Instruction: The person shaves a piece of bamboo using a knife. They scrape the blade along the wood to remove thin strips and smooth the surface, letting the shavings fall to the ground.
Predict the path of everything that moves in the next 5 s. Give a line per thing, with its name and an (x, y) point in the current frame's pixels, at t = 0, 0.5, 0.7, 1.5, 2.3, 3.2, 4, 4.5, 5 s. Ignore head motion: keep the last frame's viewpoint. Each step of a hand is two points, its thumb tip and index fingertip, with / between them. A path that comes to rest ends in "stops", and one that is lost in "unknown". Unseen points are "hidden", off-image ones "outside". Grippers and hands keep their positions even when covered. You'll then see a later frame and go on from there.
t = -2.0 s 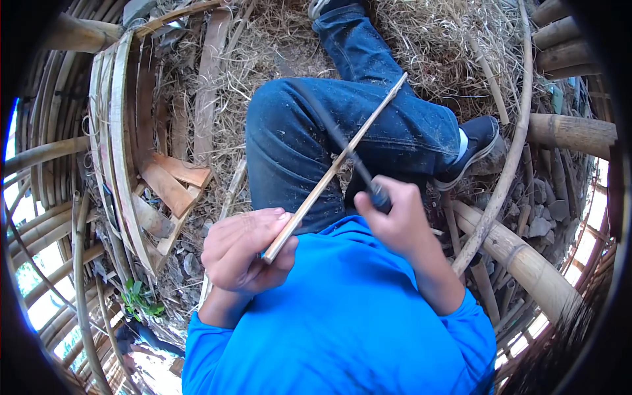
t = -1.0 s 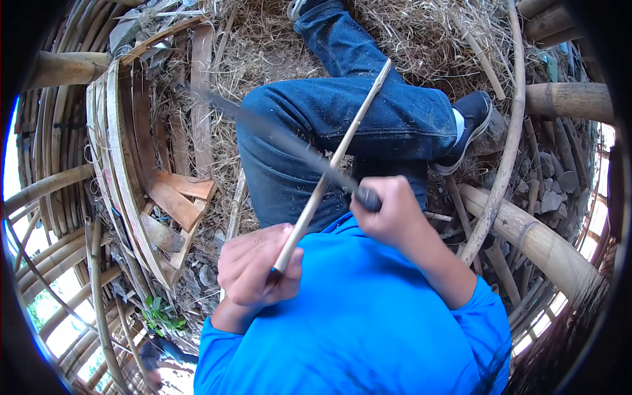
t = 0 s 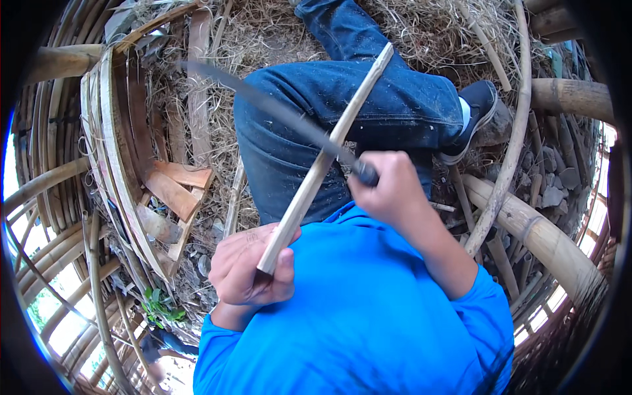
flat bamboo strip: (327, 156) (330, 155) (332, 153) (318, 158) (360, 166) (348, 157) (324, 151) (324, 170) (342, 134)
large knife with dark handle: (291, 120) (363, 106) (346, 88) (367, 103) (384, 154) (331, 132) (364, 87) (358, 106) (358, 107)
left hand: (285, 238)/(284, 234) (287, 243)/(283, 235) (288, 241)/(284, 233) (268, 241)/(263, 227) (317, 239)/(321, 224) (308, 240)/(309, 220) (292, 225)/(283, 211) (281, 240)/(311, 203) (335, 212)/(337, 213)
right hand: (357, 167)/(364, 170) (380, 148)/(385, 153) (382, 145)/(390, 153) (390, 146)/(395, 153) (383, 188)/(399, 203) (378, 187)/(387, 195) (350, 137)/(342, 155) (328, 135)/(332, 150) (362, 172)/(358, 171)

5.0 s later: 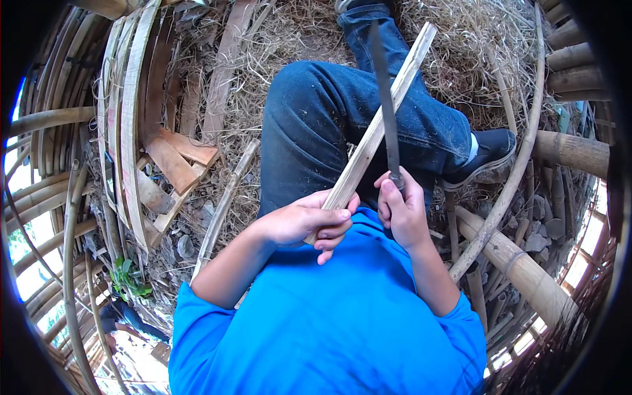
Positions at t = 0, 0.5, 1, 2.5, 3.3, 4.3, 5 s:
flat bamboo strip: (372, 138) (405, 111) (423, 97) (360, 88) (420, 63) (429, 72) (438, 73)
large knife with dark handle: (388, 118) (407, 97) (343, 158) (563, 121) (433, 49) (440, 43) (366, 104)
left hand: (351, 209)/(351, 211) (363, 193)/(349, 212) (374, 178)/(367, 197) (294, 204)/(296, 210) (359, 175)/(345, 169) (348, 182)/(360, 150) (358, 179)/(369, 148)
right hand: (380, 178)/(375, 177) (373, 164)/(378, 163) (415, 171)/(422, 166) (558, 112)/(557, 119) (408, 96)/(412, 114) (457, 114)/(463, 114) (433, 142)/(442, 142)

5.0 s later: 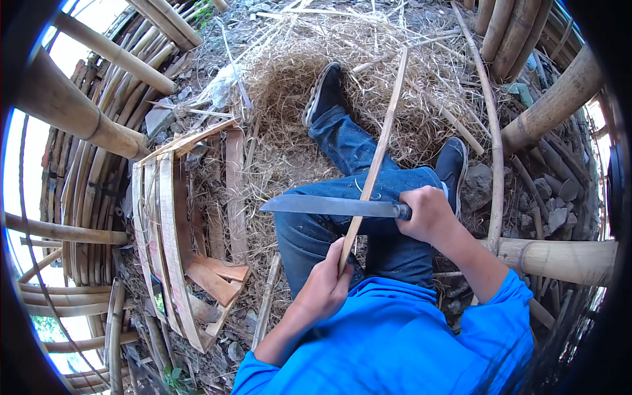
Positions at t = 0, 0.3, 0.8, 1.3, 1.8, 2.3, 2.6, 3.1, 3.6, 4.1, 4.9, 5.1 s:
flat bamboo strip: (377, 163) (369, 164) (380, 166) (365, 178) (379, 163) (376, 181) (371, 177) (361, 166) (348, 165) (355, 153) (389, 266) (316, 176)
large knife with dark handle: (341, 206) (357, 171) (354, 167) (477, 116) (335, 208) (387, 142) (384, 133) (324, 201) (432, 108) (319, 215) (491, 89) (489, 109)
left hand: (349, 262)/(350, 238) (349, 265)/(345, 240) (345, 275)/(346, 250) (338, 277)/(338, 259) (371, 278)/(363, 243) (362, 291)/(359, 256) (360, 291)/(356, 257) (352, 285)/(346, 249) (347, 283)/(343, 246) (357, 278)/(354, 242) (353, 325)/(357, 289) (332, 282)/(324, 254)
right hand: (399, 211)/(407, 207) (410, 177)/(417, 173) (411, 175)/(421, 173) (476, 127)/(481, 131) (394, 210)/(403, 207) (432, 156)/(437, 155) (431, 141)/(435, 139) (388, 170)/(396, 169) (448, 138)/(454, 144) (377, 210)/(385, 204) (492, 91)/(498, 95) (486, 115)/(493, 120)

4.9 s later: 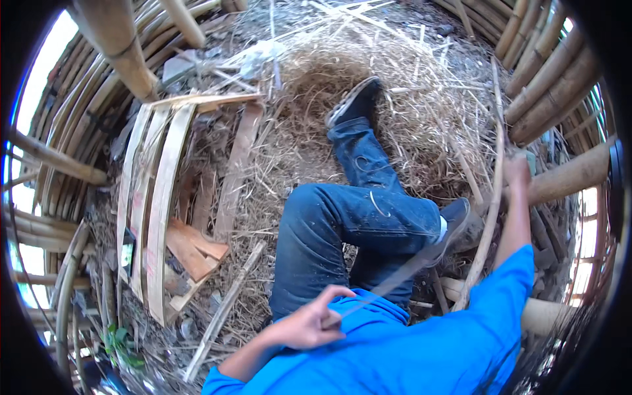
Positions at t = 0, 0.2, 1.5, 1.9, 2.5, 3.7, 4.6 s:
flat bamboo strip: (390, 282) (344, 179) (380, 161) (391, 181) (387, 189) (385, 165) (378, 171)
large knife with dark handle: (508, 153) (500, 169) (347, 192) (371, 190) (401, 159) (366, 179) (343, 193)
left hand: (343, 332)/(354, 298) (331, 287)/(328, 257) (354, 252)/(334, 253) (342, 254)/(333, 252) (338, 260)/(330, 258) (326, 256)/(317, 256) (323, 258)/(317, 251)
right hand: (508, 155)/(511, 160) (497, 173)/(500, 179) (375, 230)/(382, 232) (414, 205)/(420, 204) (440, 173)/(448, 173) (417, 202)/(421, 200) (404, 193)/(410, 192)

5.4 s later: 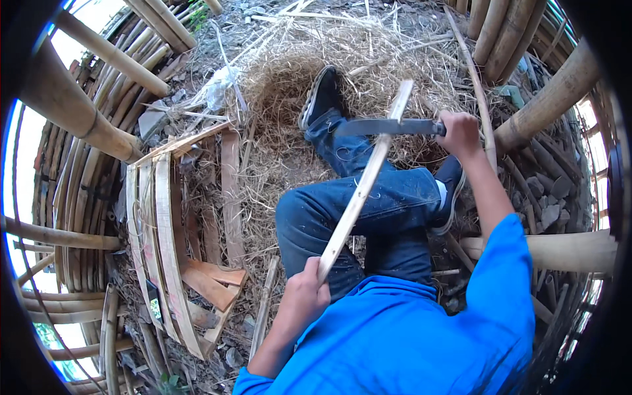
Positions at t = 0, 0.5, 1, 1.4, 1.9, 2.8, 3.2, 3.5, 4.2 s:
flat bamboo strip: (367, 181) (366, 177) (365, 178) (329, 165) (361, 155) (378, 171) (393, 179) (373, 174) (388, 197)
large knife with dark handle: (393, 126) (358, 148) (479, 100) (434, 158) (392, 139) (360, 175) (418, 158) (331, 220) (393, 150)
left hand: (321, 274)/(321, 263) (319, 280)/(318, 268) (313, 289)/(312, 281) (326, 264)/(314, 251) (359, 269)/(356, 245) (378, 277)/(370, 251) (384, 286)/(378, 262) (375, 276)/(366, 251) (379, 292)/(373, 267)
right hand: (427, 140)/(429, 136) (411, 145)/(417, 146) (474, 105)/(479, 108) (431, 163)/(435, 168) (374, 196)/(386, 207) (409, 186)/(414, 184) (426, 181)/(429, 181) (382, 229)/(389, 226) (417, 181)/(422, 179)

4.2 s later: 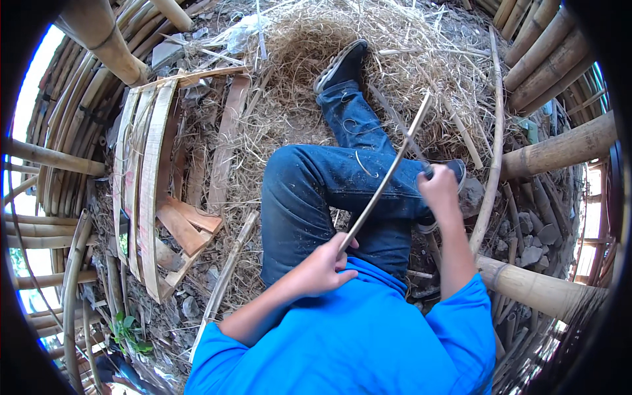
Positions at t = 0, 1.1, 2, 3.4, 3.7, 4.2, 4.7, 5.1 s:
flat bamboo strip: (389, 176) (385, 185) (345, 153) (312, 195) (333, 169) (372, 161) (375, 167) (371, 177)
large knife with dark handle: (405, 133) (410, 157) (378, 159) (458, 160) (335, 190) (321, 193) (339, 177) (381, 148)
left hand: (355, 272)/(355, 244) (340, 233)/(354, 223) (363, 185)/(358, 180) (284, 206)/(280, 198) (308, 205)/(297, 204) (334, 218)/(325, 217) (332, 226)/(321, 228) (331, 231)/(320, 234)
right hand: (421, 172)/(426, 171) (384, 183)/(384, 188) (373, 243)/(361, 220) (429, 210)/(441, 221) (362, 227)/(375, 228) (377, 212)/(383, 206) (398, 192)/(403, 189) (409, 190)/(415, 189)

